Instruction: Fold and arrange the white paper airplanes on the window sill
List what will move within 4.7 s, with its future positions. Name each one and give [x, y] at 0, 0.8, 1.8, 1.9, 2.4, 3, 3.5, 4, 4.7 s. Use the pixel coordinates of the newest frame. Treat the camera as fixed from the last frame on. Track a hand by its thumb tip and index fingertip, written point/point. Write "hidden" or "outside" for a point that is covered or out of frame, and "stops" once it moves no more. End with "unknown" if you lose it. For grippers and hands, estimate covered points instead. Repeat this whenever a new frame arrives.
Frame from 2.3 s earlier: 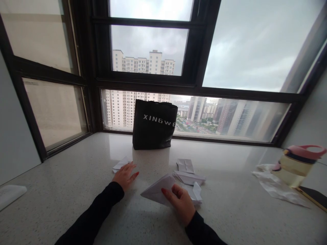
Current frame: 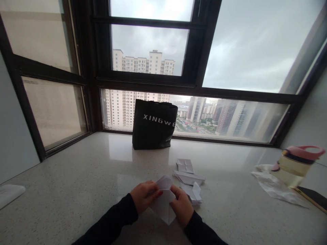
stack of white paper airplanes: [163, 200] [157, 194] [161, 196] [160, 197] [163, 197] [201, 226] [203, 220] [202, 220] [206, 222]
left hand: [162, 193]/[159, 200] [154, 179]/[158, 181] [160, 201]/[164, 198] [160, 201]/[162, 210] [159, 203]/[160, 223] [166, 203]/[168, 232] [163, 195]/[164, 227] [164, 195]/[164, 226] [153, 182]/[156, 184]
right hand: [163, 196]/[158, 194] [163, 193]/[165, 191] [162, 192]/[163, 191] [162, 192]/[165, 196] [165, 191]/[162, 199] [206, 222]/[215, 238] [209, 215]/[219, 229] [210, 216]/[213, 203] [146, 217]/[148, 194]

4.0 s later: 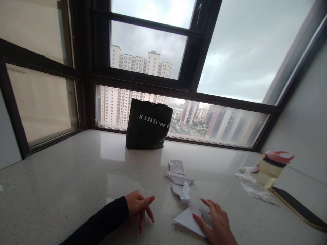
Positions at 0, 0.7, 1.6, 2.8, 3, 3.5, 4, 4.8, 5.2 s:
left hand: [155, 195]/[154, 225] [145, 182]/[148, 184] [150, 195]/[151, 189] [149, 195]/[151, 189] [149, 195]/[151, 190] [149, 194]/[151, 189] [149, 195]/[151, 189] [143, 191]/[148, 188] [141, 197]/[149, 189]
right hand: [197, 214]/[201, 202] [137, 217]/[140, 194] [130, 231]/[135, 200] stops

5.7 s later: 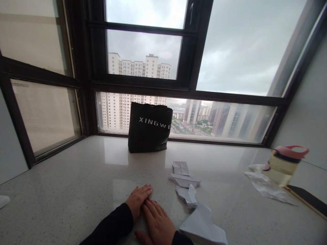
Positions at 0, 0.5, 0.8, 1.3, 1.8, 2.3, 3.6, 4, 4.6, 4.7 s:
stack of white paper airplanes: [201, 226] [201, 226] [201, 226] [201, 226] [201, 226] [201, 226] [191, 204] [141, 176] [162, 202] [161, 206]
square folded white papers: [180, 168] [180, 168] [180, 168] [180, 168] [180, 168] [180, 168] [175, 171] [170, 172] [155, 176] [155, 177]
long folded white papers: [184, 181] [184, 181] [184, 181] [184, 181] [184, 181] [184, 181] [179, 185] [159, 190] hidden hidden
left hand: [146, 205]/[153, 192] [145, 203]/[153, 192] [145, 204]/[153, 192] [145, 204]/[154, 192] [145, 204]/[153, 193] [145, 204]/[153, 192] [185, 210]/[186, 199] [144, 178]/[141, 174] [155, 202]/[163, 196] [152, 198]/[162, 193]
right hand: [136, 237]/[140, 205] [137, 236]/[140, 204] [136, 236]/[140, 205] [136, 237]/[140, 205] [136, 237]/[140, 206] [137, 234]/[140, 205] [181, 183]/[178, 175] [168, 183]/[163, 179] [164, 186]/[160, 174] [167, 182]/[161, 176]

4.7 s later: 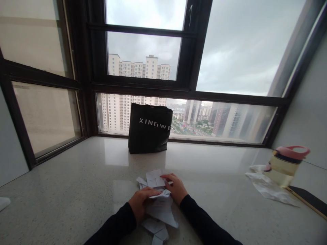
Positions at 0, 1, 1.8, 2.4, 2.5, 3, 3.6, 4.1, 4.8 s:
stack of white paper airplanes: [161, 207] [155, 197] [156, 194] [153, 200] [153, 200] [158, 182] [152, 197] [143, 213] [157, 187]
left hand: [152, 199]/[162, 194] [151, 199]/[151, 179] [151, 194]/[150, 180] [141, 185]/[141, 177] [149, 196]/[147, 183] [134, 182]/[136, 164] [149, 191]/[147, 177] [127, 177]/[130, 162] [126, 171]/[128, 163]
right hand: [167, 183]/[161, 177] [160, 195]/[158, 186] [167, 196]/[158, 184] [160, 197]/[167, 175] [158, 204]/[165, 177] [171, 191]/[179, 171] [156, 218]/[156, 183] [160, 217]/[152, 187] [170, 180]/[172, 171]

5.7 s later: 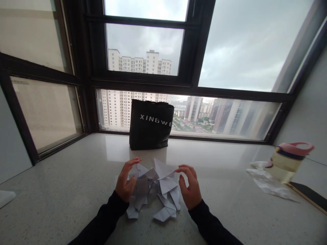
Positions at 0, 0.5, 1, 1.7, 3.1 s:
stack of white paper airplanes: [154, 189] [155, 191] [150, 198] [131, 180] hidden
left hand: [133, 180]/[140, 163] [153, 192]/[153, 174] [140, 182]/[148, 177] [142, 203]/[152, 193] unknown
right hand: [181, 177]/[176, 173] [162, 196]/[157, 176] [177, 173]/[167, 179] [159, 187]/[155, 175] [158, 191]/[158, 175]

